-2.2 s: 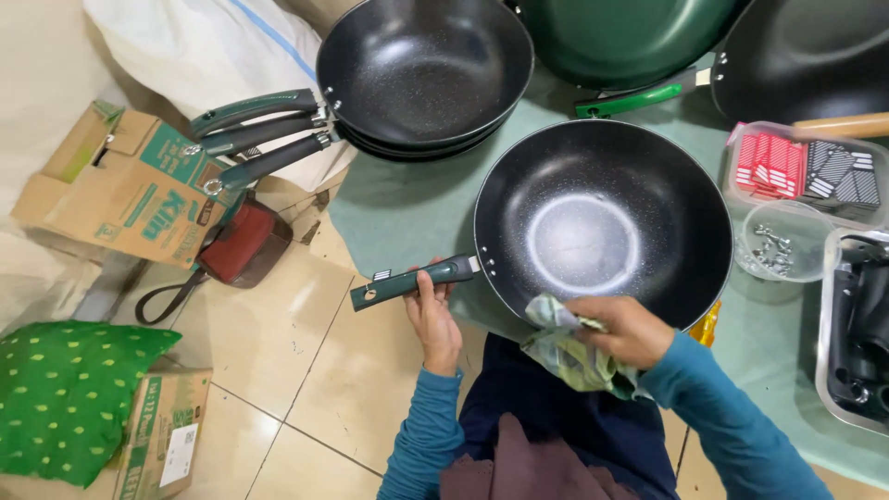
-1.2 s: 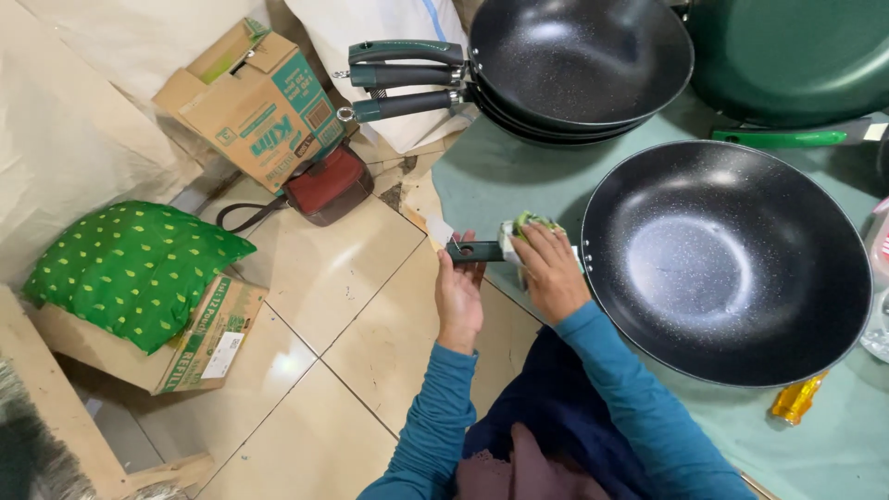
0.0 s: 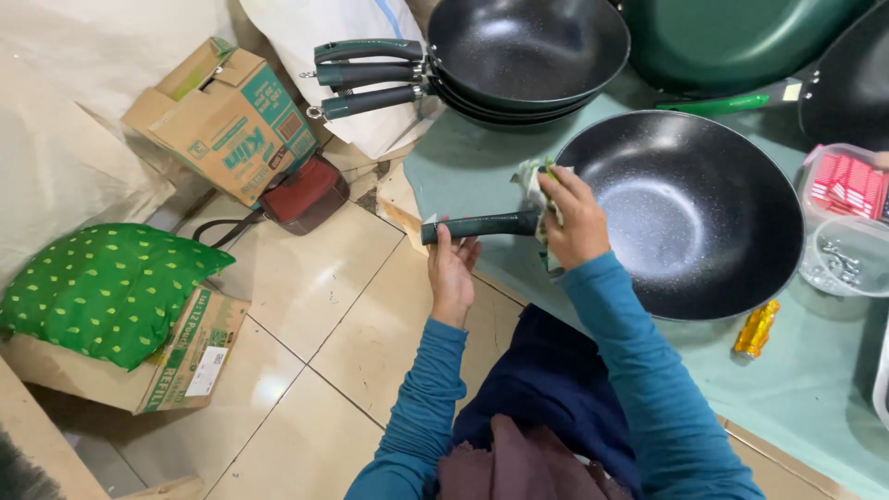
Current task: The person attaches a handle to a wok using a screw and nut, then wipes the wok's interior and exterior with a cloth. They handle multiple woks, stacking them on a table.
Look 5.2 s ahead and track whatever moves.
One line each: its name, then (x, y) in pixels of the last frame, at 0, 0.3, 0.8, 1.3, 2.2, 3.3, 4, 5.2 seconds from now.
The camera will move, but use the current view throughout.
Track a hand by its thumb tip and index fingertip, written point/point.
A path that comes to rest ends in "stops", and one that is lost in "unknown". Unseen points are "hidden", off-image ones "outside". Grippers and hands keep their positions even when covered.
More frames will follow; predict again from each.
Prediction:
green wok with black interior and dark green handle: (675, 215) (680, 220) (690, 205) (684, 205) (658, 237) (681, 229) (682, 216) (679, 222)
green and white patterned cloth: (542, 203) (562, 235) (685, 314) (691, 319) (766, 305) (612, 141) (611, 195) (715, 232)
left hand: (437, 224)/(444, 218) (461, 217)/(469, 213) (468, 212)/(474, 209) (461, 202)/(471, 205) (458, 195)/(470, 196) (459, 195)/(467, 197) (494, 193)/(498, 190) (574, 231)/(560, 221)
right hand: (549, 208)/(539, 177) (552, 248)/(536, 218) (661, 307)/(649, 287) (658, 306)/(650, 292) (764, 309)/(749, 291) (582, 163)/(560, 158) (577, 195)/(580, 149) (674, 225)/(683, 194)

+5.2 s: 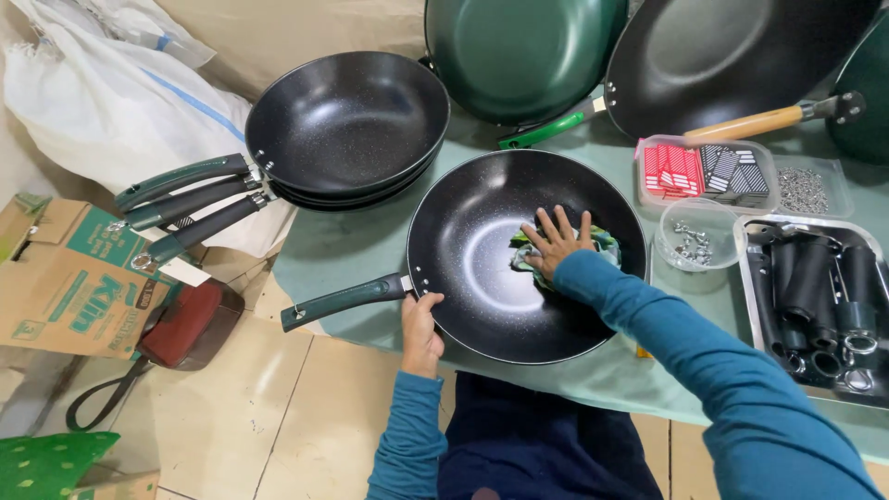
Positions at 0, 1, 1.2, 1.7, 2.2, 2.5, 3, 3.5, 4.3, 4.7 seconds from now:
green wok with black interior and dark green handle: (525, 257) (526, 256) (524, 254) (517, 250) (516, 251) (522, 234) (533, 225) (544, 231) (558, 306) (551, 316)
green and white patterned cloth: (561, 253) (483, 259) (539, 227) (545, 159) (557, 148) (581, 125) (633, 119) (690, 145) (708, 355) (667, 379)
left hand: (438, 295)/(424, 288) (411, 277)/(428, 277) (430, 295)/(424, 297) (399, 294)/(389, 284) (397, 296)/(386, 292) (405, 292)/(393, 281) (411, 293)/(398, 269) (410, 297)/(396, 270) (416, 307)/(410, 291) (417, 303)/(419, 285)
right hand: (526, 258)/(525, 226) (473, 296)/(444, 274) (528, 255)/(499, 241) (560, 168)/(534, 136) (576, 162)/(560, 140) (601, 142)/(589, 114) (653, 138)/(648, 107) (692, 159)/(704, 143) (708, 348)/(718, 356) (663, 370)/(673, 381)

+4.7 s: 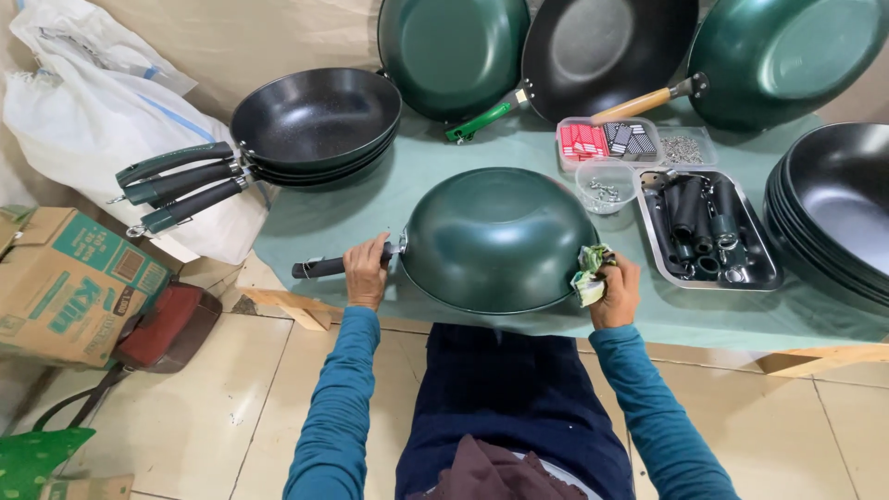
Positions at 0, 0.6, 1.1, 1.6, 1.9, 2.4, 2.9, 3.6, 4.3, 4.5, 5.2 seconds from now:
green wok with black interior and dark green handle: (497, 240) (490, 242) (490, 244) (490, 251) (486, 252) (479, 247) (481, 242) (486, 244) (477, 237) stops
green and white patterned cloth: (592, 275) (587, 280) (586, 280) (603, 275) (571, 231) (502, 189) (426, 216) (437, 232) (527, 241) (482, 248) (515, 182)
left hand: (386, 252)/(387, 230) (379, 264)/(388, 235) (376, 273)/(357, 266) (371, 259)/(376, 261) (373, 250)/(392, 251) (373, 252)/(391, 248) (372, 257)/(386, 254) (373, 260)/(386, 256) (366, 253)/(388, 248) stops
right hand: (588, 269)/(596, 275) (575, 276)/(582, 284) (576, 285)/(578, 284) (607, 274)/(609, 264) (566, 240)/(581, 219) (480, 186)/(492, 178) (398, 222)/(408, 215) (407, 239)/(411, 220) (516, 240)/(529, 235) (449, 257)/(458, 239) (506, 172)/(522, 179)

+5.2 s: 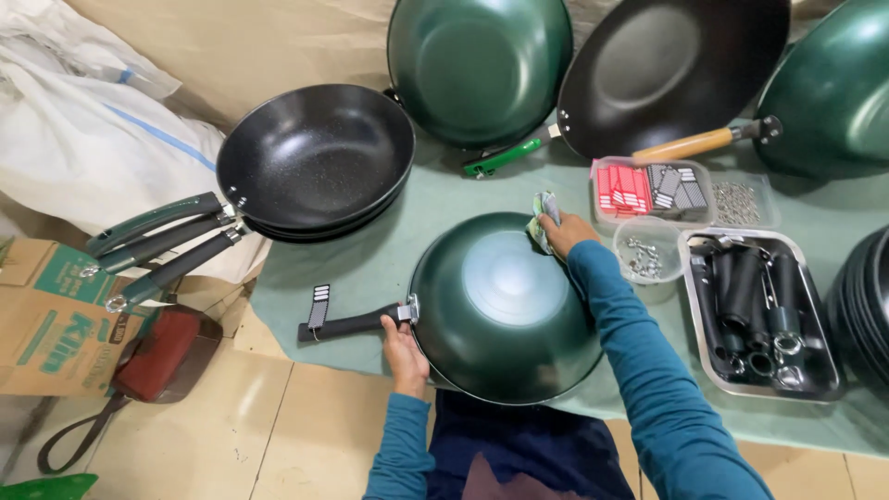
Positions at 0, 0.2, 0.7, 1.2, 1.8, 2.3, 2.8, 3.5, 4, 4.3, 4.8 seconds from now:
green and white patterned cloth: (546, 224) (522, 211) (442, 245) (525, 237) (452, 307) (574, 302) (570, 335) (536, 291) (455, 302) (391, 310) (364, 327)
left hand: (380, 315)/(400, 303) (383, 315)/(401, 303) (383, 313)/(398, 304) (383, 314)/(397, 303) (385, 305)/(403, 302) (378, 311)/(400, 299) (381, 311)/(397, 300) (376, 311)/(398, 298) (360, 339)/(393, 312) (376, 338)/(398, 319) (383, 339)/(398, 321)
right hand: (538, 216)/(554, 217) (515, 205)/(534, 213) (415, 259)/(427, 250) (492, 236)/(506, 222) (424, 321)/(423, 298) (550, 297)/(567, 284) (536, 337)/(551, 320) (499, 296)/(512, 271) (437, 309)/(429, 293) (367, 322)/(351, 320) (345, 341)/(333, 344)

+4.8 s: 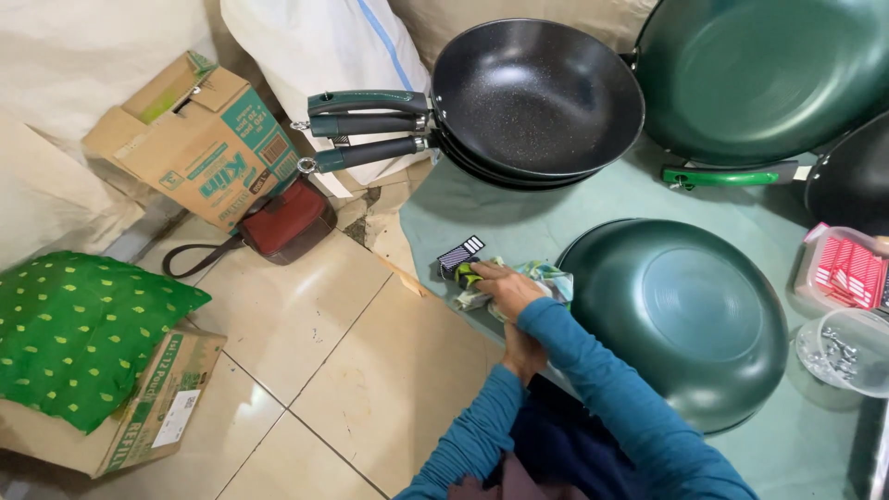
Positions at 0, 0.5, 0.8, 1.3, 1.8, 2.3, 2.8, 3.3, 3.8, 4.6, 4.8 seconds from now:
green wok with black interior and dark green handle: (671, 324) (669, 325) (673, 323) (674, 323) (675, 318) (686, 321) (703, 324) (702, 327) (682, 330) stops
green and white patterned cloth: (511, 285) (535, 286) (590, 295) (625, 268) (747, 299) (669, 232) (644, 223) (657, 223) (769, 273) (669, 369) (685, 350)
left hand: (512, 302)/(532, 291) (518, 303)/(536, 295) (521, 292)/(551, 288) (513, 288)/(550, 284) (517, 281)/(558, 276) (525, 282)/(564, 277) (537, 279)/(577, 279) (535, 280)/(574, 280) (558, 281)/(578, 276) stops
right hand: (488, 289)/(474, 286) (522, 291)/(510, 272) (580, 306)/(568, 288) (579, 275)/(597, 261) (726, 298)/(737, 293) (619, 221)/(637, 224) (610, 216)/(620, 220) (621, 217)/(628, 216) (768, 269)/(766, 276) (637, 368)/(632, 360) (646, 351)/(655, 336)

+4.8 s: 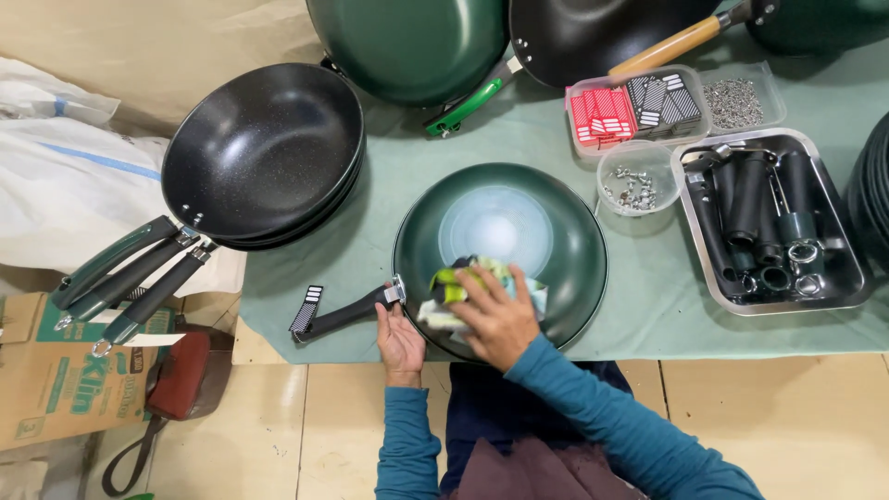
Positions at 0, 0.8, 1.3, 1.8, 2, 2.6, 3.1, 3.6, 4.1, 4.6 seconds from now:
green wok with black interior and dark green handle: (500, 261) (496, 265) (498, 265) (503, 262) (500, 263) (491, 263) (475, 261) (473, 234) (468, 220) (467, 222)
green and white patterned cloth: (479, 296) (433, 224) (440, 196) (377, 257) (379, 260) (400, 184) (526, 159) (535, 128) (542, 107) (568, 110)
left hand: (375, 302)/(389, 285) (369, 305)/(384, 284) (365, 305)/(385, 292) (374, 301)/(388, 283) (378, 296)/(388, 290) (373, 308)/(377, 287) (359, 313)/(365, 291) (349, 302)/(361, 283) (347, 295)/(369, 283) (337, 297)/(361, 274)
right hand: (450, 321)/(451, 302) (404, 248)/(408, 229) (409, 214)/(420, 205) (360, 281)/(366, 270) (365, 279)/(381, 265) (396, 190)/(412, 178) (522, 156)/(536, 164) (528, 119)/(541, 132) (525, 101)/(535, 119) (555, 101)/(562, 124)

